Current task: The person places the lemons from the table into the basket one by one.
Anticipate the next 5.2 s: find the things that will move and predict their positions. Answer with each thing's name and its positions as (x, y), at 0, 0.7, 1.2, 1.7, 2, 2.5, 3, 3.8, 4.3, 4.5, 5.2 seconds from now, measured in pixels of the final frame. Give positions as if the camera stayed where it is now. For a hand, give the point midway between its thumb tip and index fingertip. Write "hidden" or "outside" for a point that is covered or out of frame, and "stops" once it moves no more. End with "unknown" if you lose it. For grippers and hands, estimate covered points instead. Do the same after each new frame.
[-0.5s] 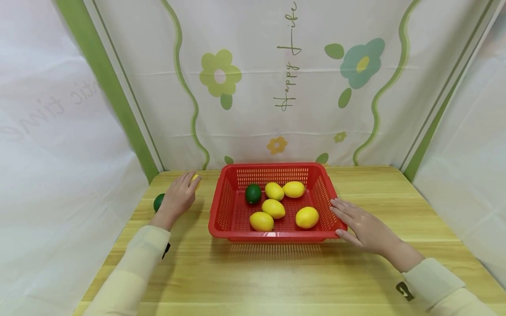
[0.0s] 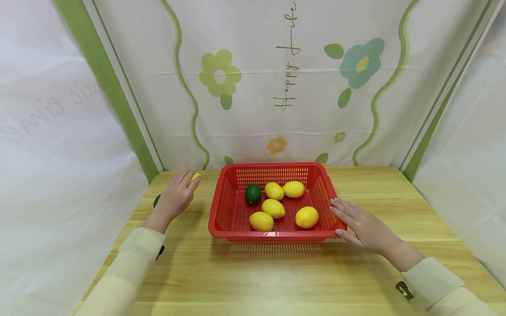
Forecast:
yellow lemon: (194, 178) (196, 178) (202, 178) (208, 179) (214, 179) (226, 180) (237, 183) (251, 187) (256, 190) (257, 190) (260, 193)
left hand: (193, 182) (196, 182) (202, 183) (209, 184) (215, 184) (227, 185) (237, 188) (253, 194) (257, 196) (260, 196) (263, 199)

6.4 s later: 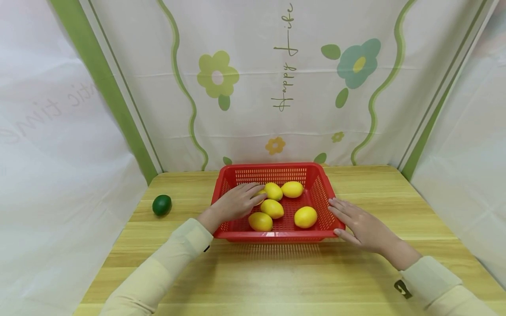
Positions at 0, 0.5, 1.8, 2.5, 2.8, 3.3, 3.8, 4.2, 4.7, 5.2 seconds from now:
yellow lemon: (259, 194) (254, 204) (240, 201) stops
left hand: (262, 201) (262, 202) (256, 199) (246, 195) (240, 191) (227, 189) (211, 187) (197, 186) (183, 187) (176, 190)

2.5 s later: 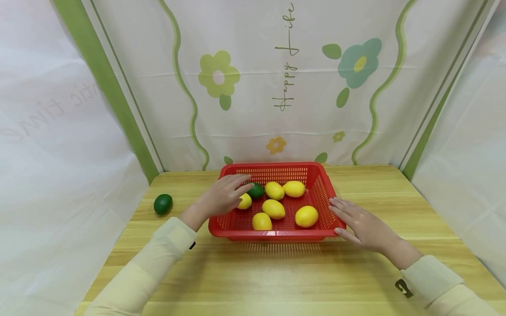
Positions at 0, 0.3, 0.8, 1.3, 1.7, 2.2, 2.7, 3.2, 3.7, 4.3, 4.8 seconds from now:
left hand: (247, 195) (241, 190) (228, 188) (212, 187) (198, 186) (184, 187) (178, 190) (173, 191) (171, 194) (167, 196) (168, 197)

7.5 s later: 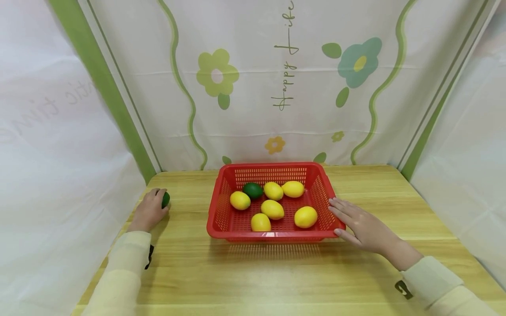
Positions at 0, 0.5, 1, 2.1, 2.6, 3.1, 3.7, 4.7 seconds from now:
green lemon: (163, 200) (163, 197) (164, 194) (171, 188) (176, 187) (184, 186) (195, 185) (224, 186)
left hand: (163, 199) (164, 198) (164, 195) (171, 190) (177, 188) (184, 187) (197, 187) (228, 191)

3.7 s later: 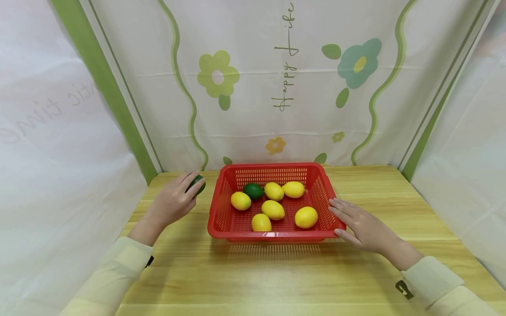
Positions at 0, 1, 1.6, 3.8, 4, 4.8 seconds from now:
green lemon: (196, 185) (225, 186) (241, 190) (252, 212) (249, 216) (249, 216)
left hand: (197, 187) (228, 191) (243, 196) (253, 211) (252, 211) unknown

